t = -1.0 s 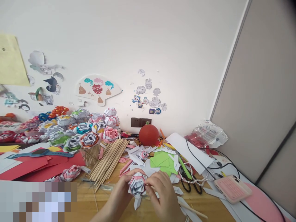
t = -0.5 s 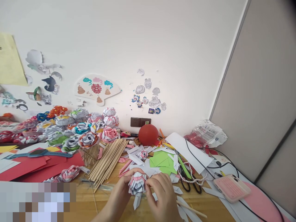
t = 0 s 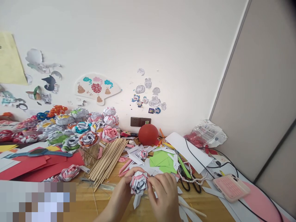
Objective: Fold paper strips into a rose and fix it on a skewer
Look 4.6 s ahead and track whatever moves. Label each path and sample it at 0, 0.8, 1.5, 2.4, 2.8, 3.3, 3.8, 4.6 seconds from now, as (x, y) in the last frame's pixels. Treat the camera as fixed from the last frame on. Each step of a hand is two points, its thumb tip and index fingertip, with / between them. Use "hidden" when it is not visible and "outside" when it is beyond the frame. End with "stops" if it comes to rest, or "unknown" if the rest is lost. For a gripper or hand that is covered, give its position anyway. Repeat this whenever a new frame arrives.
right hand: (152, 181)/(148, 183) (152, 180)/(149, 184) (152, 180)/(147, 182) (151, 178)/(149, 183) (151, 179)/(147, 183) (151, 179)/(148, 185) (149, 179)/(149, 183) (146, 189)/(141, 186)

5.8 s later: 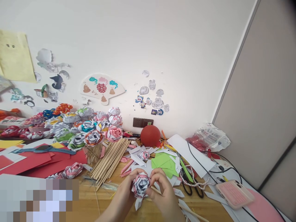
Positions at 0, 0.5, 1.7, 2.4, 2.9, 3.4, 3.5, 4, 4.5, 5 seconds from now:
right hand: (147, 188)/(151, 188) (151, 187)/(150, 188) (151, 182)/(150, 183) (154, 182)/(152, 186) (153, 180)/(150, 183) (154, 181)/(149, 184) (154, 180)/(150, 183) (153, 180)/(151, 180) (152, 182)/(149, 185) (151, 181)/(150, 184)

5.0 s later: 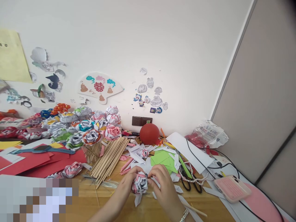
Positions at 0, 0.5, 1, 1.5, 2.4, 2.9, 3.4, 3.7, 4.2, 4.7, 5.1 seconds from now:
pink and white paper rose: (140, 183) (138, 183) (141, 184) (144, 180) (140, 173) (137, 175) (133, 168) (132, 168) (133, 171) stops
wooden skewer: (186, 206) (186, 206) (186, 206) (186, 206) (186, 206) (186, 206) (174, 193) (176, 185) (179, 188) (185, 189) (185, 187)
left hand: (138, 175)/(142, 177) (138, 173)/(141, 175) (140, 176)/(144, 178) (144, 187)/(149, 170) (145, 180)/(143, 164) (146, 182)/(141, 167) (128, 163)/(140, 160) (124, 164)/(137, 157) (127, 169)/(139, 158) (132, 176)/(139, 161) (136, 178)/(141, 163)
right hand: (150, 178)/(148, 181) (146, 185)/(145, 187) (149, 183)/(148, 187) (152, 176)/(151, 182) (147, 177)/(146, 168) (155, 178)/(150, 172) (161, 177)/(156, 181) (155, 175)/(152, 175) (154, 179)/(148, 178) (156, 175)/(153, 184) (155, 176)/(153, 185)

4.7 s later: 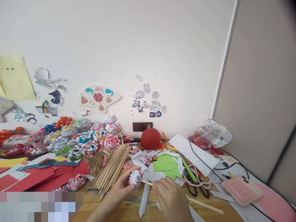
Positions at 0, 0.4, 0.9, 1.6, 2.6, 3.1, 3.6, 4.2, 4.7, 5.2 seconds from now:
pink and white paper rose: (136, 179) (137, 179) (140, 180) (139, 174) (148, 199) (147, 210) (121, 188) (129, 192) (127, 196) (106, 194)
wooden skewer: (181, 197) (183, 195) (182, 198) (174, 200) hidden hidden (141, 211) (181, 201) (158, 217) (125, 220)
left hand: (134, 185)/(141, 168) (138, 187)/(143, 170) (141, 186)/(145, 171) (136, 190)/(138, 158) outside/(148, 175) outside/(154, 198) (122, 194)/(123, 169) (127, 193)/(136, 187) (126, 206)/(136, 182) (106, 213)/(114, 166)
right hand: (158, 182)/(156, 192) (157, 183)/(156, 193) (156, 184)/(155, 193) (153, 182)/(152, 188) (153, 194)/(144, 189) (151, 203)/(146, 201) (145, 203)/(143, 203) (162, 185)/(160, 197) (160, 194)/(156, 201) (143, 194)/(139, 201)

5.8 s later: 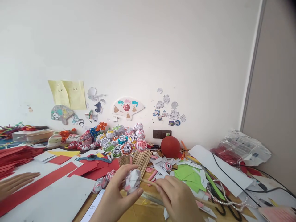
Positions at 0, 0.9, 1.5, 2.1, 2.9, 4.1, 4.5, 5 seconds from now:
pink and white paper rose: (132, 181) (130, 183) (68, 118) (120, 128) stops
wooden skewer: (166, 189) (165, 187) (101, 123) hidden hidden hidden hidden hidden
folded white paper strip: (166, 213) (166, 213) (166, 213) (166, 213) (166, 213) (166, 213) (173, 196) (175, 193)
left hand: (140, 187)/(136, 166) (141, 182)/(141, 173) (82, 123)/(79, 113) (119, 127)/(123, 126) (126, 132)/(124, 126) (161, 201)/(163, 195) (167, 208)/(169, 204) (174, 202)/(169, 205)
right hand: (160, 184)/(157, 189) (161, 183)/(154, 182) (199, 177)/(193, 170) (195, 179)/(191, 174) (187, 185)/(182, 181) (183, 196)/(175, 192) (181, 210)/(169, 203) (177, 188)/(178, 194)

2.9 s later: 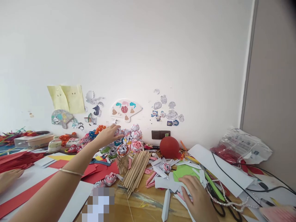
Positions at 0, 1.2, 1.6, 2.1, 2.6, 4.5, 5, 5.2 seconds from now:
folded white paper strip: (166, 205) (166, 205) (169, 198) (170, 195) (171, 202) (150, 191) stops
left hand: (123, 134)/(121, 128) (158, 203)/(160, 197) (166, 210)/(167, 206) (172, 203)/(167, 207) (175, 208)/(173, 215) unknown
right hand: (184, 186)/(179, 182) (182, 197)/(173, 193) (180, 212)/(168, 204) (175, 189)/(176, 195) (172, 195)/(175, 203) (187, 178)/(184, 180) (190, 174)/(188, 176) (192, 174)/(188, 173)

